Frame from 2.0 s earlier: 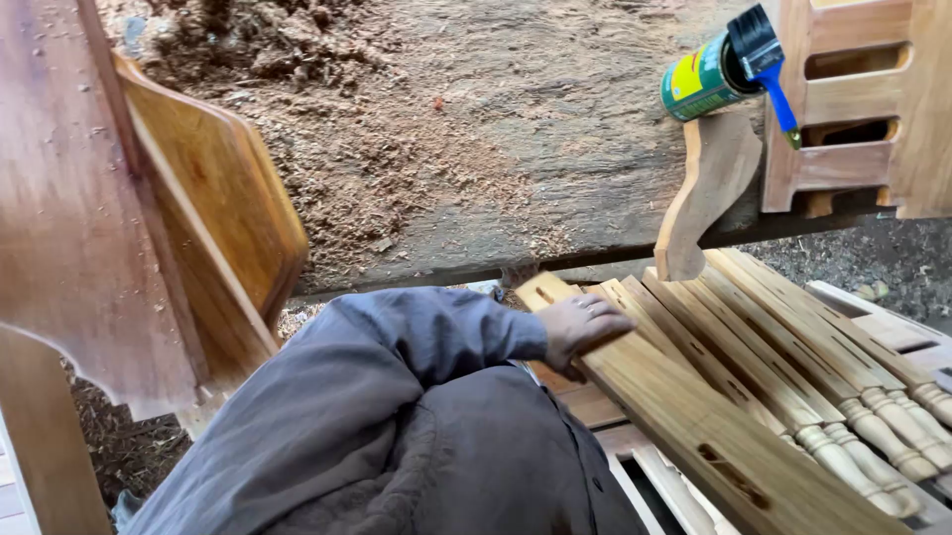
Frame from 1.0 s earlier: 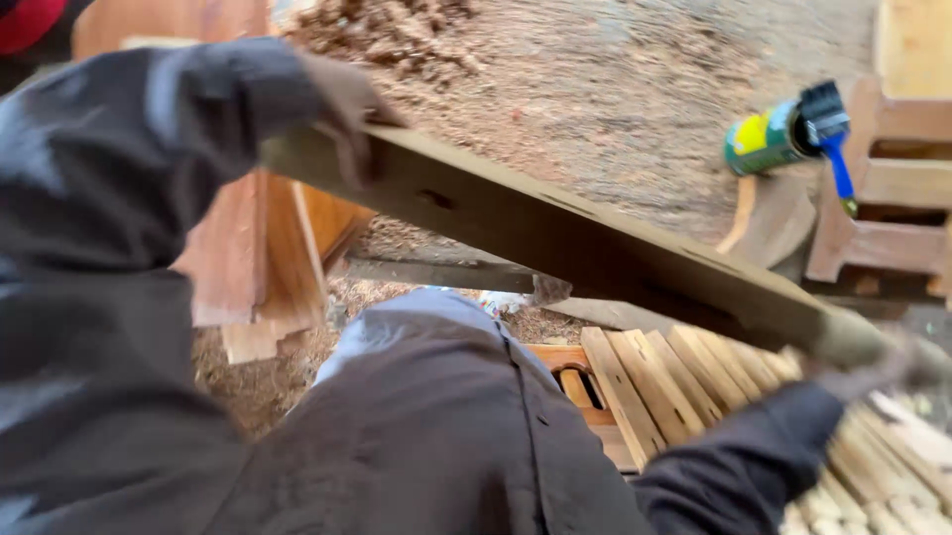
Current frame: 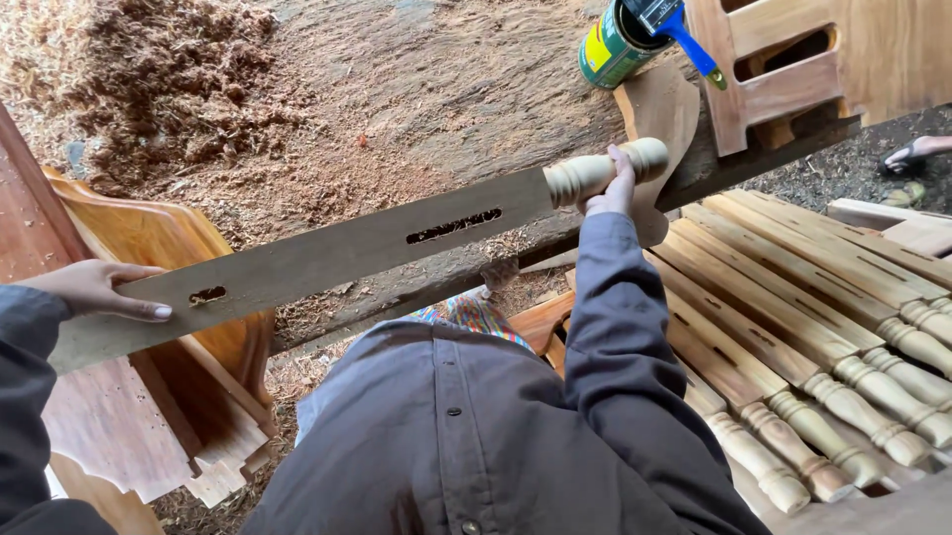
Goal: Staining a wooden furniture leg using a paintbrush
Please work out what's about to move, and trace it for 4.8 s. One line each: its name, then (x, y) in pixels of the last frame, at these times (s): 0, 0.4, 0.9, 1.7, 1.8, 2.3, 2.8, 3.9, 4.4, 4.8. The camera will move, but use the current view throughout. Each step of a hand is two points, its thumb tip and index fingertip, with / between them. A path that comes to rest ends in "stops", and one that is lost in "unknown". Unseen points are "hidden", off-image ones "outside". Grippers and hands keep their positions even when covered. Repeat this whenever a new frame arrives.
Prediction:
wooden furniture leg with turned end: (335, 259) (318, 259) (316, 264) (330, 249) (328, 251) (317, 260) (303, 274) (321, 271) (319, 271) (314, 275)
reddish-brown shaped wooden panel: (37, 245) (37, 245) (37, 245) (18, 289) (14, 280) (19, 264) (49, 264) stops
left hand: (165, 314)/(176, 295) (272, 321)/(263, 227) (186, 337)/(44, 348) (153, 440)/(29, 469) (149, 444)/(20, 471) (123, 388)/(27, 422) (208, 306)/(178, 335) (226, 301)/(232, 283) (229, 299)/(235, 281) (217, 309)/(229, 280)
right hand: (609, 147)/(606, 154) (589, 156)/(586, 158) (597, 158)/(601, 163) (608, 164)/(602, 171) (608, 165)/(603, 171) (602, 172)/(593, 178) (600, 171)/(592, 180) (575, 191)/(583, 172) (596, 195)/(623, 167) (568, 199)/(577, 176)

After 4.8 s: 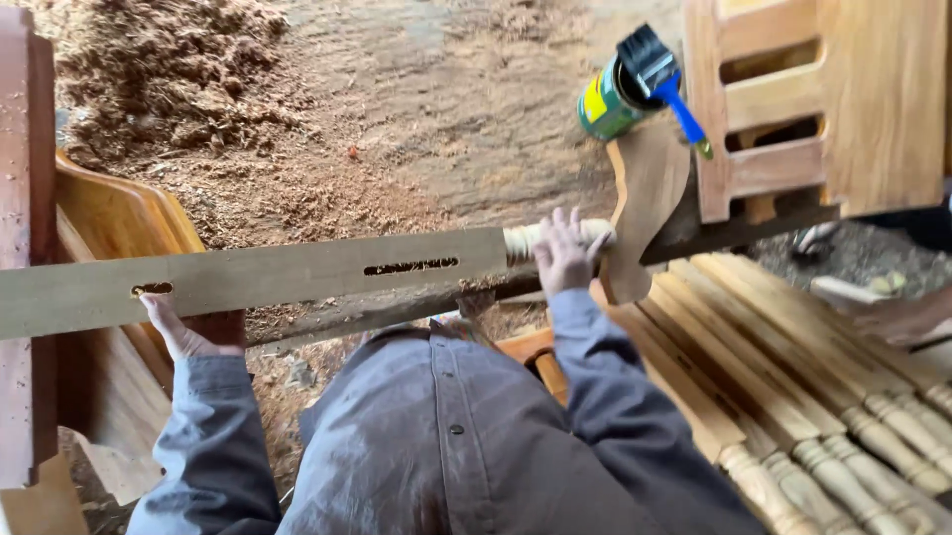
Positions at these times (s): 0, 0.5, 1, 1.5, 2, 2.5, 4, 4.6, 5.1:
wooden furniture leg with turned end: (265, 276) (264, 265) (257, 268) (259, 267) (264, 235) (258, 204) (376, 207) (365, 248) (283, 275)
reddish-brown shaped wooden panel: (21, 223) (21, 223) (21, 223) outside outside (99, 80) outside (148, 76) (148, 76)
left hand: (148, 298)/(174, 269) (178, 346)/(204, 349) (24, 462)/outside (2, 417)/(10, 425) outside (30, 226)/(4, 236) (108, 121)/(90, 130) outside unknown
right hand: (543, 238)/(554, 216) (572, 229)/(567, 247) (453, 273)/(476, 251) (374, 313)/(337, 227) (343, 261)/(331, 201) (347, 234)/(323, 177) (432, 257)/(440, 198) (442, 273)/(439, 227) (370, 285)/(339, 238)

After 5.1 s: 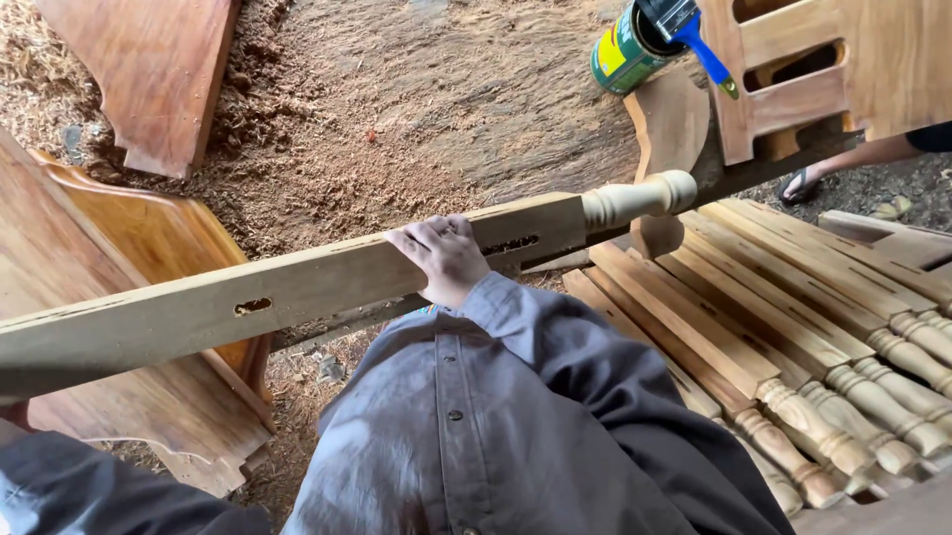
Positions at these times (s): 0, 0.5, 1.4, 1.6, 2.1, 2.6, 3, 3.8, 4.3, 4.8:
wooden furniture leg with turned end: (342, 279) (345, 271) (344, 274) (345, 276) (348, 273) (362, 274) (362, 271) (348, 268) (355, 276) (347, 273)
right hand: (422, 279)/(393, 237) (422, 279)/(389, 228) (648, 191)/(666, 165) (574, 236)/(577, 202) (596, 253)/(584, 236) (596, 226)/(585, 218) (609, 230)/(609, 235) (592, 161)/(593, 179) (611, 236)/(631, 192) (626, 170)/(633, 180)

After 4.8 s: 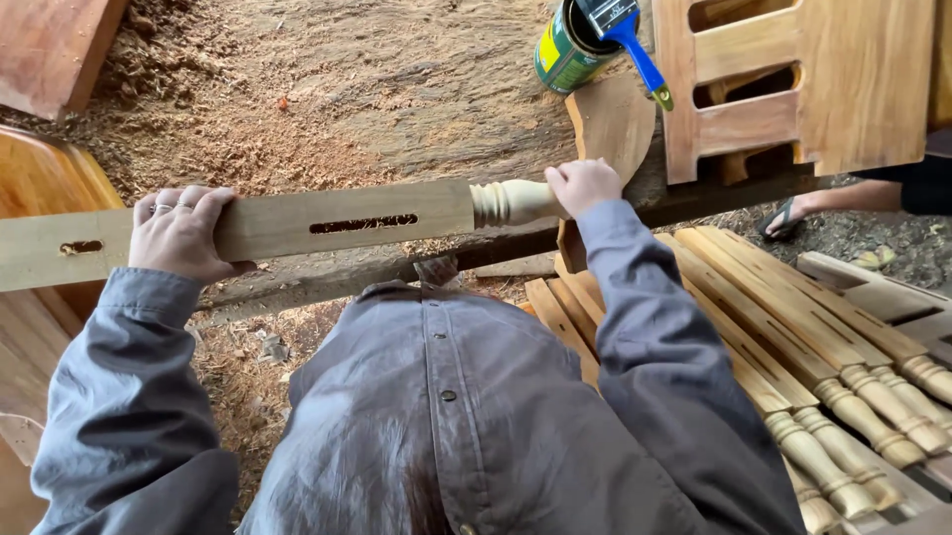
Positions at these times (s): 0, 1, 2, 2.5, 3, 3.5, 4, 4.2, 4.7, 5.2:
blue-handled paintbrush: (625, 33) (625, 33) (625, 33) (625, 33) (625, 33) (625, 33) (623, 34) (641, 23) outside (648, 1)
right hand: (549, 169)/(559, 181) (557, 219)/(595, 195) (602, 236)/(590, 215) (496, 194)/(510, 181) (529, 232)/(530, 229) (527, 208)/(508, 218) (671, 73)/(636, 87) (696, 51)/(682, 59) outside outside

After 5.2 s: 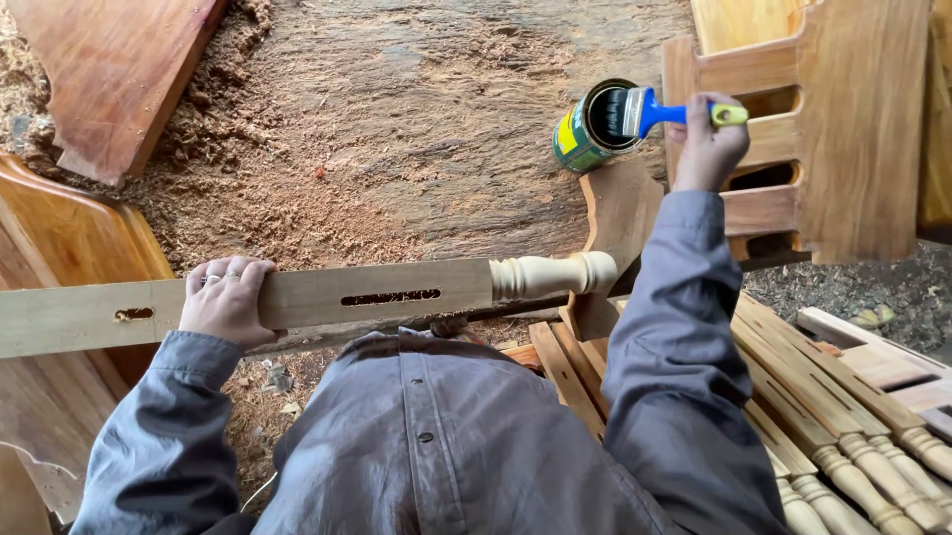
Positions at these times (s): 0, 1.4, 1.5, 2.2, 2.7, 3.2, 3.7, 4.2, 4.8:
blue-handled paintbrush: (660, 113) (659, 176) (659, 180) (639, 317) (540, 352) (549, 333) (567, 276) (552, 302) (550, 376)
right hand: (695, 95)/(698, 98) (694, 181)/(683, 180) (693, 189)/(679, 186) (668, 301)/(675, 305) (557, 318)/(574, 322) (583, 292)/(596, 295) (583, 233)/(587, 233) (569, 262)/(576, 259) (557, 341)/(566, 340)

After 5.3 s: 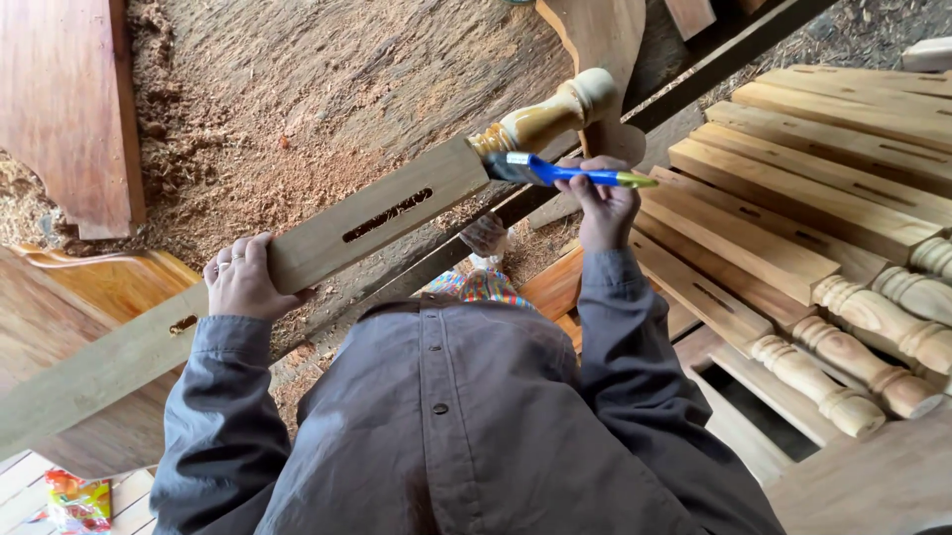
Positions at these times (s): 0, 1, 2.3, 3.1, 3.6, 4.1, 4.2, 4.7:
blue-handled paintbrush: (559, 174) (553, 195) (509, 62) (564, 197) (558, 197) (568, 221) (576, 197) (607, 190)
left hand: (307, 301)/(269, 239) (365, 268)/(333, 203) (372, 261)/(339, 198) (368, 266)/(337, 197) stops
right hand: (576, 173)/(586, 169) (567, 200)/(577, 199) (511, 47)/(520, 44) (589, 207)/(596, 218) (578, 214)/(587, 208) (588, 228)/(594, 228) (600, 208)/(605, 212) (627, 196)/(634, 200)

